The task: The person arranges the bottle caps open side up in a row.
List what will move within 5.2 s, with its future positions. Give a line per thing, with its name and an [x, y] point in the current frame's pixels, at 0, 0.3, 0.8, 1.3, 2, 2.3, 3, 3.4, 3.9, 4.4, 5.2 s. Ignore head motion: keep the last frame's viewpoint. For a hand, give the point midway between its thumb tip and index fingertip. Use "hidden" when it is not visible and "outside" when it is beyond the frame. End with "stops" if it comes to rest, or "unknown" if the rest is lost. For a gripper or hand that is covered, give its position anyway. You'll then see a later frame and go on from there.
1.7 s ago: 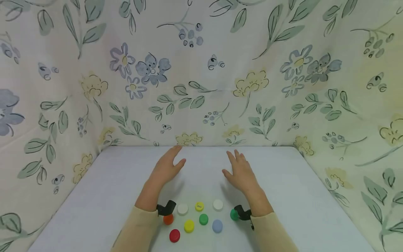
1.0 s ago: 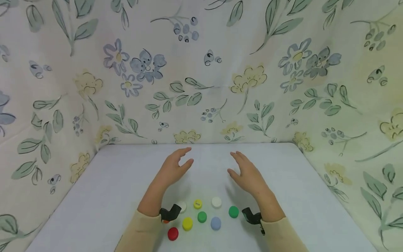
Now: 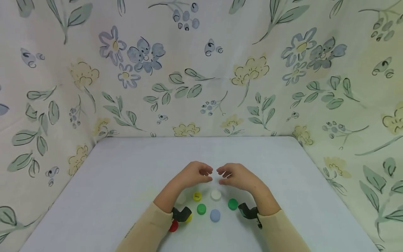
white bottle cap: [216, 195] [216, 195] [216, 195] [216, 195] [216, 189] [217, 186] [218, 174] [218, 167] stops
left hand: [212, 176] [213, 182] [214, 189] [215, 193] [214, 191] [215, 188] [216, 175] [214, 168] [217, 170] stops
right hand: [218, 178] [218, 185] [218, 194] [219, 199] [218, 194] [219, 190] [220, 177] [221, 169] [224, 165] [225, 165] [224, 170]

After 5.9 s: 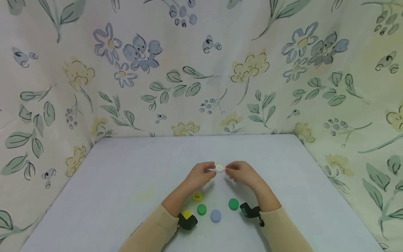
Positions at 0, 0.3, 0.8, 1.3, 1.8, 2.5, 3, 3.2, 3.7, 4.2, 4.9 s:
green bottle cap: [234, 204] [234, 204] [234, 204] [234, 204] [231, 203] [231, 194] [231, 182] [230, 179] [232, 169] stops
left hand: [215, 169] [220, 173] [229, 188] [232, 199] [232, 203] [229, 196] [230, 186] [229, 182] [229, 172] stops
right hand: [226, 171] [228, 179] [234, 194] [235, 208] [236, 209] [236, 200] [234, 184] [233, 180] [234, 169] stops

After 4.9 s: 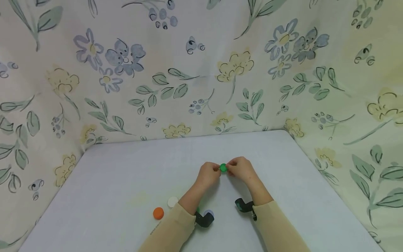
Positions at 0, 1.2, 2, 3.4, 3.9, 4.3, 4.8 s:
small yellow bottle cap: [189, 197] [189, 197] [189, 197] [193, 188] [197, 171] [199, 163] [200, 161]
left hand: [220, 171] [205, 161] [193, 173] [190, 188] [194, 173] [197, 163] [199, 162]
right hand: [227, 168] [225, 169] [213, 173] [194, 191] [198, 173] [201, 163] [202, 161]

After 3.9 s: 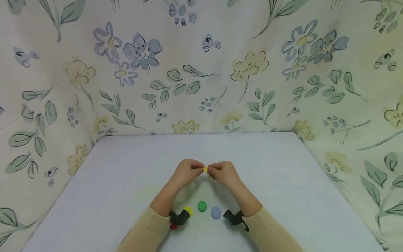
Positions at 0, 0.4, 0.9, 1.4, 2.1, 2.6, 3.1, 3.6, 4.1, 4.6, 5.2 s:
small yellow bottle cap: [206, 169] [209, 161] [210, 159] [210, 160] [209, 164] stops
left hand: [204, 170] [206, 161] [208, 160] [207, 161] [206, 165] [205, 165] [204, 163] [200, 156] [179, 174] [176, 196] [178, 198]
right hand: [208, 170] [211, 161] [212, 159] [212, 159] [212, 164] [212, 166] [213, 164] [225, 153] [204, 170] [186, 196] [185, 197]

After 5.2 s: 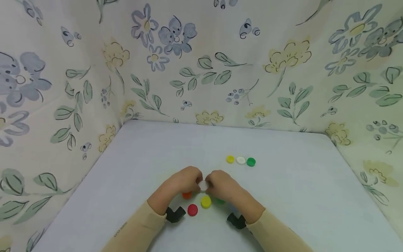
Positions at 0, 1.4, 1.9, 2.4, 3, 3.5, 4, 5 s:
translucent white bottle cap: [203, 185] [215, 155] [219, 155] stops
orange bottle cap: [187, 194] [187, 194] [187, 194] [187, 194] [187, 194] [187, 194] [187, 194] [194, 180]
left hand: [199, 189] [212, 157] [215, 155] [217, 162] [211, 155] [195, 166] [181, 192] [189, 182]
right hand: [206, 189] [217, 154] [223, 154] [224, 156] [226, 153] [198, 174] [191, 198] [196, 184]

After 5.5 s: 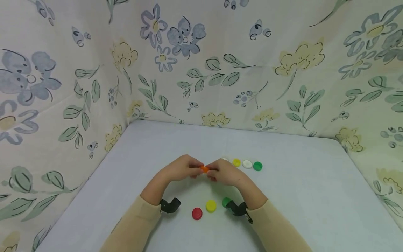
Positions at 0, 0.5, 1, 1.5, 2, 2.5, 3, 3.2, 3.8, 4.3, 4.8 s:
orange bottle cap: [205, 169] [207, 164] [213, 158] stops
left hand: [203, 172] [206, 166] [211, 160] [213, 160] [210, 161] [211, 161] [207, 158] [207, 155] [224, 187] [226, 202] [226, 202]
right hand: [205, 175] [210, 166] [216, 158] [218, 158] [217, 162] [216, 161] [228, 154] [236, 156] [236, 194] [232, 206] [230, 202]

